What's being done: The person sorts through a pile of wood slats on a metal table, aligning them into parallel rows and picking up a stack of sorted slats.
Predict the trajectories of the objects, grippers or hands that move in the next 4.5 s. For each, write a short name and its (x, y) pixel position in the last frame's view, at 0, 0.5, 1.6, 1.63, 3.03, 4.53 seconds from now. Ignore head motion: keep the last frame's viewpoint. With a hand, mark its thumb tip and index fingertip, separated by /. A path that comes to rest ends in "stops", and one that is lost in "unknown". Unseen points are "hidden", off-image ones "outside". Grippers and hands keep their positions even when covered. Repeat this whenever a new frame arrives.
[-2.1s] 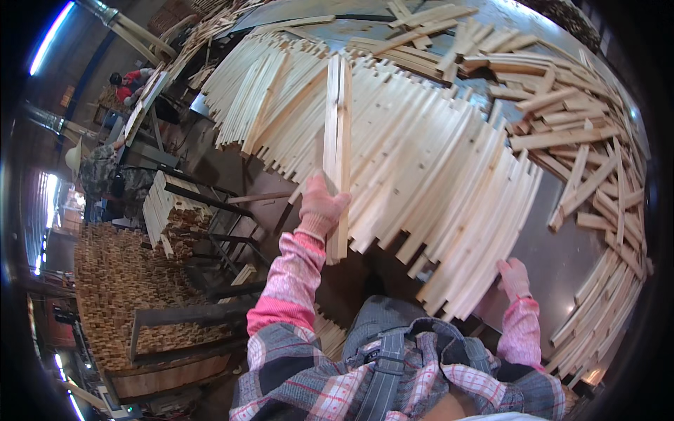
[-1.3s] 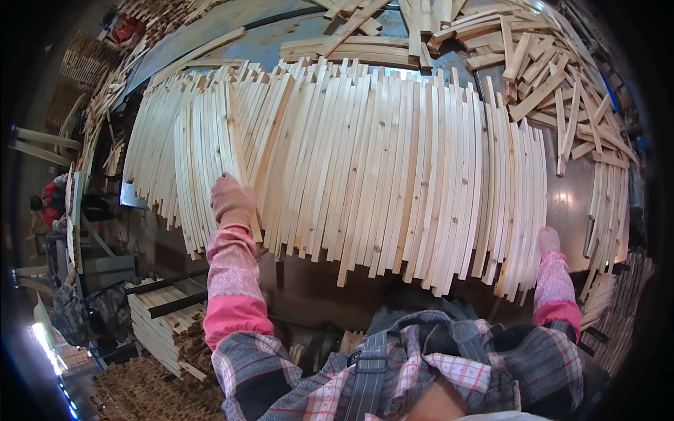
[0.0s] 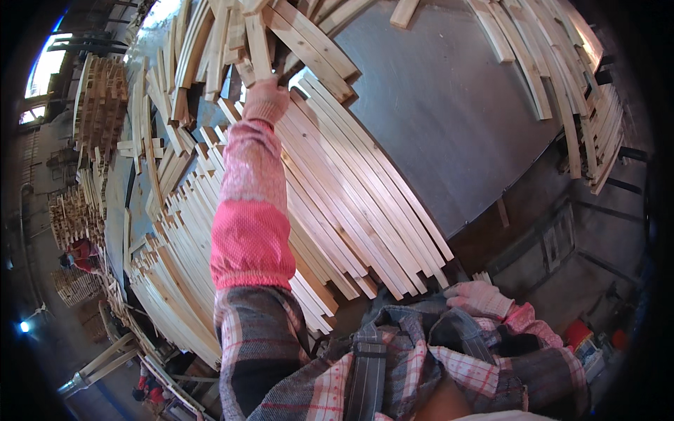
pale wood slat: (258, 44) (264, 53) (174, 298) (173, 295) hidden hidden
bunch of long wood slats: hidden hidden (392, 150) (392, 151) (422, 57) (439, 108)
left hand: (284, 84)/(279, 82) (276, 69)/(268, 70) (203, 310)/(199, 313) (203, 311)/(198, 312) (404, 189)/(401, 167) (492, 194)/(479, 174)
right hand: (449, 308)/(448, 298) (444, 275)/(452, 249) (400, 168)/(428, 156) (399, 170)/(427, 158) (500, 105)/(500, 96) (497, 186)/(487, 170)

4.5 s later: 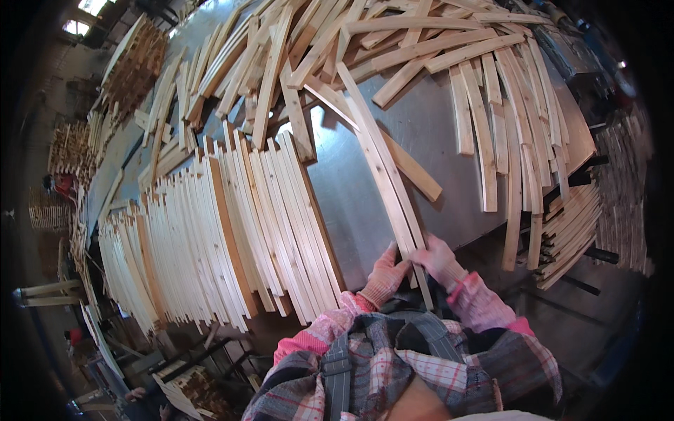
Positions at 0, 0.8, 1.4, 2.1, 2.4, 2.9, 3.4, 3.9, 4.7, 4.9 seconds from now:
bunch of long wood slats: (385, 174) (437, 154) (384, 211) (326, 195) (326, 195) (326, 195) hidden hidden hidden hidden
brownish wood slat: (296, 111) (291, 79) (338, 214) (343, 201) (341, 202) (341, 202) (341, 202) (341, 202) hidden hidden
pale wood slat: hidden (403, 83) (403, 83) (403, 83) (406, 92) (409, 160) (347, 208) stops
knotty wood slat: hidden hidden hidden (484, 133) (484, 133) (484, 133) (490, 124) (493, 164) (387, 215) (368, 212)
left hand: (410, 258)/(405, 238) (308, 117)/(293, 114) (359, 262)/(361, 251) (353, 226)/(329, 197) (354, 228)/(336, 198) (358, 225)/(336, 195) (355, 220)/(329, 193) (357, 217)/(333, 191) (361, 208)/(336, 185) (368, 201)/(349, 176)
right hand: (414, 252)/(412, 236) (469, 207)/(452, 203) (418, 281)/(416, 258) (359, 273)/(375, 250) (414, 98)/(414, 91) (418, 172)/(415, 177) (468, 179)/(485, 176) (497, 205)/(475, 197) (406, 279)/(405, 273) (395, 283)/(394, 272)

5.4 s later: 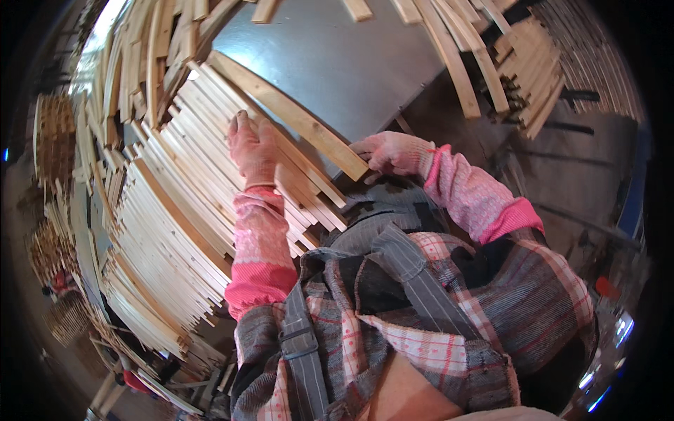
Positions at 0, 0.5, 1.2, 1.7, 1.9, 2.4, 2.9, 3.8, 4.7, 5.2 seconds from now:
knotty wood slat: (290, 114) (270, 127) (270, 127) hidden hidden hidden hidden hidden hidden hidden
tan wood slat: hidden (199, 180) (154, 186) hidden hidden hidden (167, 275) stops
pair of wood slats: hidden hidden (425, 14) outside outside outside (333, 57) (283, 105) (275, 100) hidden
pale wood slat: hidden hidden outside outside outside outside (298, 73) (271, 118) hidden hidden
left hand: (271, 122)/(250, 111) (239, 214)/(217, 207) (164, 192)/(151, 185) outside outside (306, 8)/(294, 13) (366, 131)/(371, 130) (333, 171)/(321, 168) (284, 19)/(263, 7) (285, 8)/(272, 7)
right hand: (371, 170)/(348, 160) (327, 222)/(312, 201) (439, 99)/(456, 88) (485, 108)/(483, 94) (445, 18)/(449, 16) outside (367, 116)/(364, 94) (304, 146)/(307, 124) (385, 23)/(389, 19) (382, 18)/(373, 17)

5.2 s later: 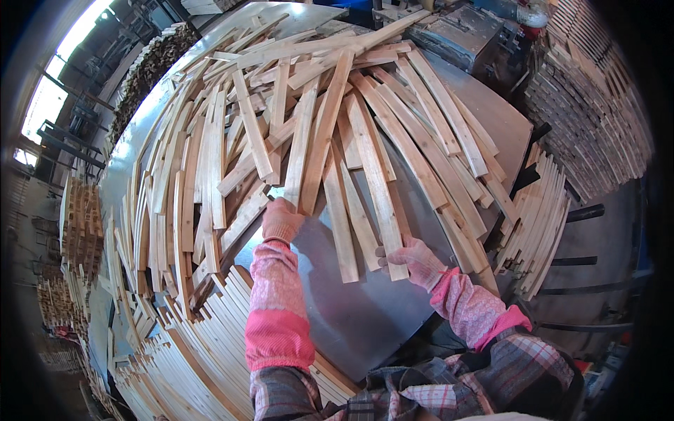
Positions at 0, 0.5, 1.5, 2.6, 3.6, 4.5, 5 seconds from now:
knotty wood slat: (377, 184) (376, 185) (343, 364) (324, 375) (327, 355) (320, 345) outside
pair of tan wood slats: (316, 135) (335, 142) (326, 343) (318, 354) (322, 335) (304, 345) outside
left hand: (300, 216)/(288, 209) (354, 205)/(337, 203) (381, 359)/(379, 352) (391, 378)/(383, 374) (375, 386)/(377, 380) (364, 420)/(377, 403) (318, 412)/(291, 406)
right hand: (389, 255)/(382, 245) (384, 242)/(385, 238) (384, 365)/(390, 338) (380, 373)/(368, 340) (378, 374)/(375, 358) (373, 367)/(367, 336) (307, 402)/(296, 389)

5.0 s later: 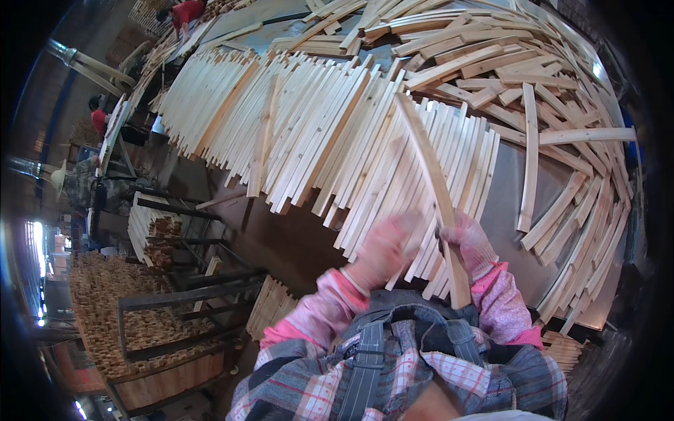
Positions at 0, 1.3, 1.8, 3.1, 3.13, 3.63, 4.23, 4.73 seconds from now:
pale wood slat: (531, 156) (516, 172) hidden hidden hidden hidden hidden hidden
flat wood slat: (554, 210) (554, 210) (557, 205) (488, 233) (488, 233) (488, 233) hidden hidden
long pale wood slat: hidden hidden hidden (588, 182) (591, 185) (560, 124) stops
pale wood slat: hidden (542, 148) (542, 148) hidden hidden (549, 175) (492, 224) (493, 234)
left hand: (414, 251)/(421, 220) (351, 119)/(348, 102) (474, 216)/(484, 193) (491, 225)/(497, 189) (492, 225)/(499, 189) (488, 219)/(496, 188) (499, 220)/(500, 189) (499, 221)/(498, 189)
right hand: (443, 233)/(437, 217) (496, 221)/(512, 213) (533, 217)/(551, 224) (535, 201)/(549, 184) (538, 201)/(548, 184) (539, 162)/(544, 153) (495, 251)/(501, 246) (537, 310)/(541, 303)

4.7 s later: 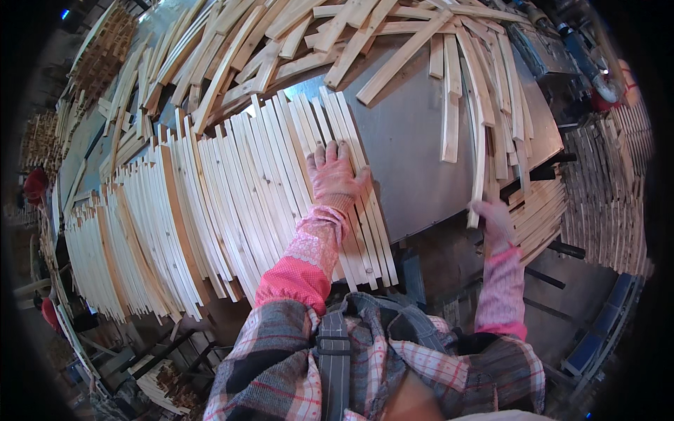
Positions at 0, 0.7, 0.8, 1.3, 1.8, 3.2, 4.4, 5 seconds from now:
flat wood slat: (403, 58) (403, 58) (369, 65) (396, 153) (372, 185) hidden hidden hidden
tan wood slat: hidden hidden hidden (275, 55) (269, 64) (142, 258) stops
knotty wood slat: hidden hidden hidden hidden hidden (277, 200) (361, 66) (374, 183)
left hand: (364, 169)/(340, 142) (368, 170)/(342, 141) (365, 172)/(339, 145) (350, 165)/(329, 144) (277, 107)/(272, 97) (213, 243)/(200, 220) (248, 221)/(233, 203) (392, 184)/(384, 161)
right hand: (476, 206)/(476, 192) (389, 50)/(410, 47) (364, 78)/(388, 66) (414, 223)/(410, 190) (394, 241)/(391, 220) (270, 218)/(246, 196) (359, 115)/(384, 98) (402, 245)/(402, 234)

